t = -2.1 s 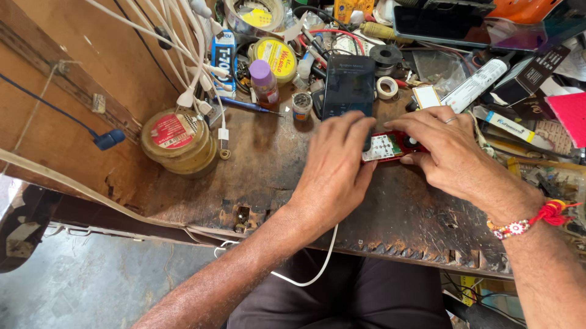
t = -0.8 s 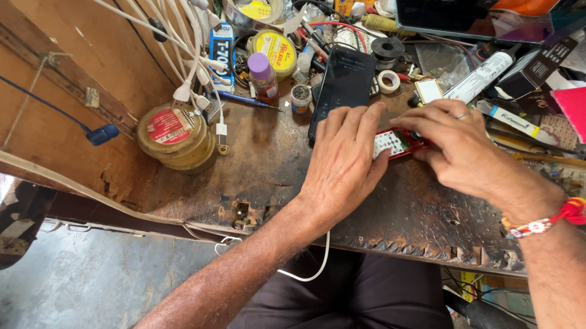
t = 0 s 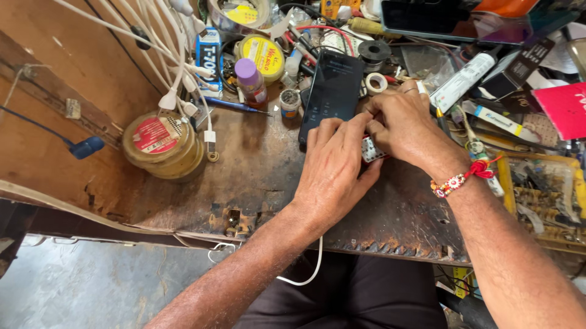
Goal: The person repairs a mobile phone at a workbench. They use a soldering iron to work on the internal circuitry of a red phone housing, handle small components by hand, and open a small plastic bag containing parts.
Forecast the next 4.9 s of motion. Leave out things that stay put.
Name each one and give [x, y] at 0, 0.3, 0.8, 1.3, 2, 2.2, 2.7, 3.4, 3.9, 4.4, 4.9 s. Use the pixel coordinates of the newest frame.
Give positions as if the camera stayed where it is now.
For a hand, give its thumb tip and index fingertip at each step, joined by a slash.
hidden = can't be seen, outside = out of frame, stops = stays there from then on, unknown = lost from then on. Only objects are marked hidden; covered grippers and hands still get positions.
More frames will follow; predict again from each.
red phone housing with circuit board: [377, 146] [392, 139] [384, 150] [394, 145] [377, 151] [391, 147] [382, 151] [391, 150] [394, 146] [403, 139] [360, 156]
left hand: [376, 164]/[367, 113] [379, 162]/[369, 110] [383, 167]/[375, 115] [383, 166]/[373, 116] [381, 166]/[372, 120] [383, 166]/[373, 121] [385, 169]/[375, 124] [389, 167]/[379, 125] [385, 168]/[375, 122] [386, 167]/[379, 123] [299, 123]/[299, 100]
right hand: [368, 124]/[369, 118] [417, 130]/[424, 130] [373, 123]/[376, 121] [390, 108]/[395, 113] [373, 124]/[371, 122] [379, 113]/[387, 116] [375, 124]/[379, 121] [376, 127]/[387, 123] [398, 121]/[399, 123] [427, 150]/[432, 148] [376, 146]/[379, 135]

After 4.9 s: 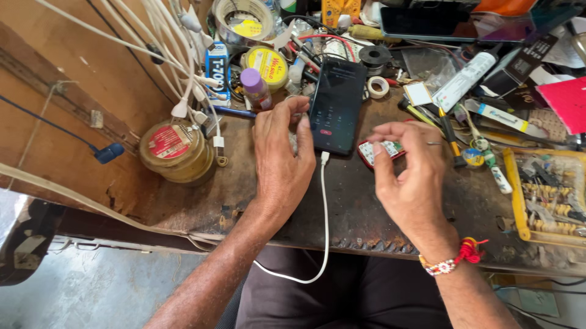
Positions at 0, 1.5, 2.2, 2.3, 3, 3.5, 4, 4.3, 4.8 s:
black smartphone: [336, 106] [322, 107] [335, 94] [335, 90] [330, 99] [322, 103] [324, 118] [318, 120] [149, 290]
white charging cable: [324, 265] [324, 265] [319, 247] [316, 246] [280, 250] [273, 246] [262, 259] hidden hidden
left hand: [305, 123]/[305, 101] [302, 128]/[295, 110] [350, 115]/[304, 90] [356, 110]/[306, 84] [349, 135]/[296, 96] [339, 141]/[292, 98] [337, 174]/[287, 108] [338, 198]/[264, 126] outside
right hand: [378, 145]/[381, 134] [360, 125]/[363, 112] [368, 104]/[368, 101] [373, 99]/[368, 99] [390, 81]/[400, 83] [382, 90]/[402, 89] [387, 92]/[404, 89] [381, 102]/[382, 87] [208, 289]/[203, 262]

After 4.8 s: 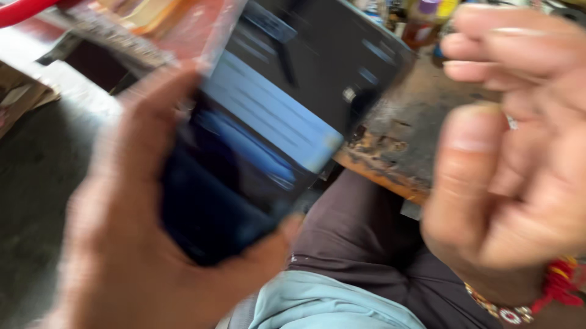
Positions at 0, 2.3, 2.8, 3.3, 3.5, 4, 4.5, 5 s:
red phone housing with circuit board: [531, 149] [531, 149] [531, 149] [531, 149] [531, 149] [554, 127] [554, 130] outside
black smartphone: [270, 128] hidden outside outside hidden hidden hidden hidden
right hand: [445, 77]/[472, 42] outside [224, 91]/[196, 32] outside outside outside outside outside

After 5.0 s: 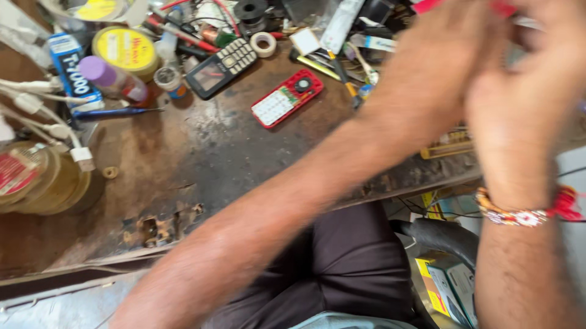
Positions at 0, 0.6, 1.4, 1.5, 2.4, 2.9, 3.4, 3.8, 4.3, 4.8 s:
red phone housing with circuit board: [287, 99] [287, 99] [287, 99] [287, 99] [260, 87] stops
purple-handled soldering iron: hidden outside [401, 105] [361, 113] [326, 113] [325, 117] [324, 118] [322, 118] [321, 114] [318, 112]
left hand: [481, 68]/[488, 15] outside [313, 69]/[309, 37] [279, 89]/[272, 57] [255, 109]/[238, 67] stops
right hand: [497, 44]/[492, 16] outside [411, 105]/[400, 90] [364, 103]/[349, 87] [299, 105]/[300, 95] [300, 109]/[300, 98] [301, 110]/[300, 98] [299, 109]/[298, 97] [297, 106]/[295, 94] [297, 105]/[295, 93]

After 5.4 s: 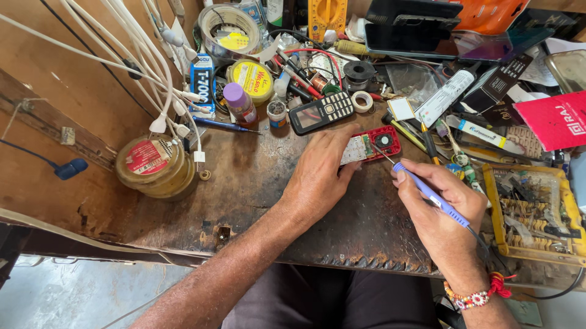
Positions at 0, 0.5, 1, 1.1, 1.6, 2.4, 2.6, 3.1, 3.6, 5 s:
red phone housing with circuit board: [369, 146] [370, 147] [371, 146] [371, 146] [368, 139] [354, 133] [349, 139] [348, 132] stops
purple-handled soldering iron: [426, 190] [424, 192] [424, 192] [430, 191] [478, 182] [457, 179] [429, 183] [420, 188] [408, 190] [409, 189]
left hand: [356, 166]/[355, 126] [357, 167]/[355, 127] [359, 165]/[357, 126] [360, 164]/[357, 126] [376, 146]/[354, 124] [347, 128]/[341, 104] [340, 135]/[340, 119] [338, 134]/[333, 124] [340, 135]/[339, 121] [340, 134]/[339, 121]
right hand: [403, 177]/[403, 163] [401, 178]/[403, 163] [401, 179]/[404, 165] [407, 175]/[409, 162] [475, 166]/[458, 164] [433, 160]/[427, 152] [402, 167]/[402, 155] [390, 170]/[394, 159] [382, 174]/[388, 160] [382, 175]/[386, 161]

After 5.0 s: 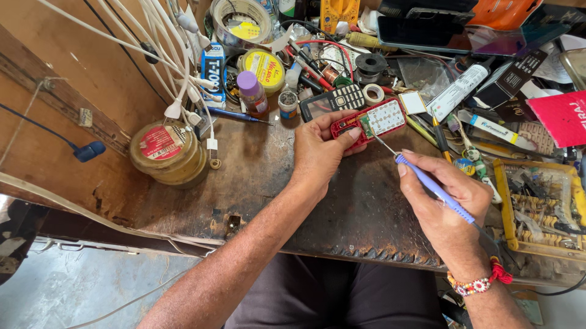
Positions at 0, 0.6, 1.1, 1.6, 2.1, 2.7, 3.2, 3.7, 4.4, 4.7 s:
purple-handled soldering iron: [430, 185] [429, 183] [429, 183] [430, 184] [459, 206] [424, 208] [467, 200] [465, 174] [476, 168] [480, 178]
left hand: [357, 128]/[357, 115] [356, 129]/[356, 114] [356, 129]/[356, 115] [357, 129]/[357, 114] [356, 125]/[355, 110] [354, 122]/[352, 108] [355, 123]/[354, 108] [359, 128]/[358, 113] [361, 130]/[356, 116] [373, 140]/[365, 114]
right hand: [402, 170]/[407, 155] [403, 167]/[408, 153] [402, 168]/[407, 154] [404, 168]/[409, 154] [431, 182]/[436, 167] [412, 193]/[413, 189] [454, 179]/[449, 165] [461, 161]/[445, 154] [461, 154]/[454, 156] [460, 159]/[458, 147]

